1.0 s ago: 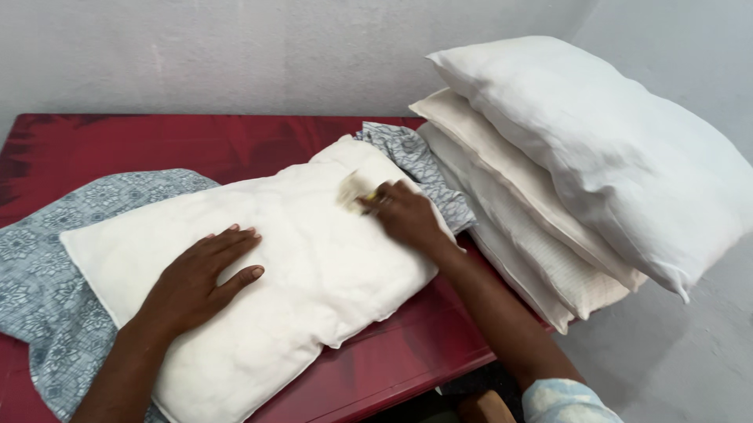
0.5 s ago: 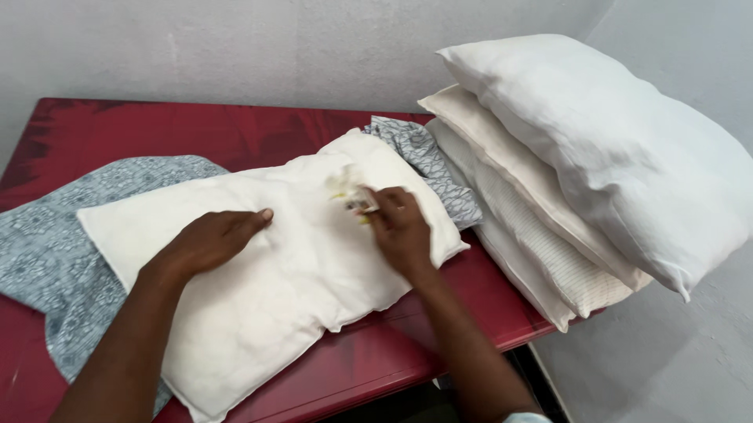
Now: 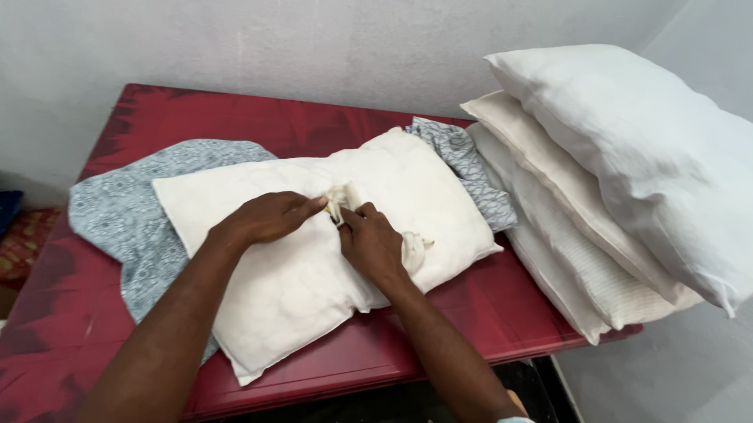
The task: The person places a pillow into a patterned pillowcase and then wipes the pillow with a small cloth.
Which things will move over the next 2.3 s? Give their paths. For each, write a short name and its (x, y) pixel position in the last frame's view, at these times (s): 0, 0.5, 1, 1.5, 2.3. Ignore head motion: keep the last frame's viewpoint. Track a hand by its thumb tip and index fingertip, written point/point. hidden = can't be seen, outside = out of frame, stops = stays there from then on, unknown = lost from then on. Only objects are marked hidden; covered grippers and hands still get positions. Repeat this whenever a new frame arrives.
small cream cloth: (345, 204) (298, 319) (389, 222) (438, 200) (501, 214)
flat off-white pillow: (320, 240) (320, 240) (320, 240) (320, 240) (319, 217)
left hand: (323, 199)/(309, 206) (321, 188)/(310, 213) (307, 229)/(306, 211) (340, 235)/(318, 211) (392, 264)/(407, 226)
right hand: (341, 231)/(338, 216) (216, 372)/(203, 356) (407, 246)/(399, 227) (455, 221)/(454, 201) (502, 234)/(506, 224)

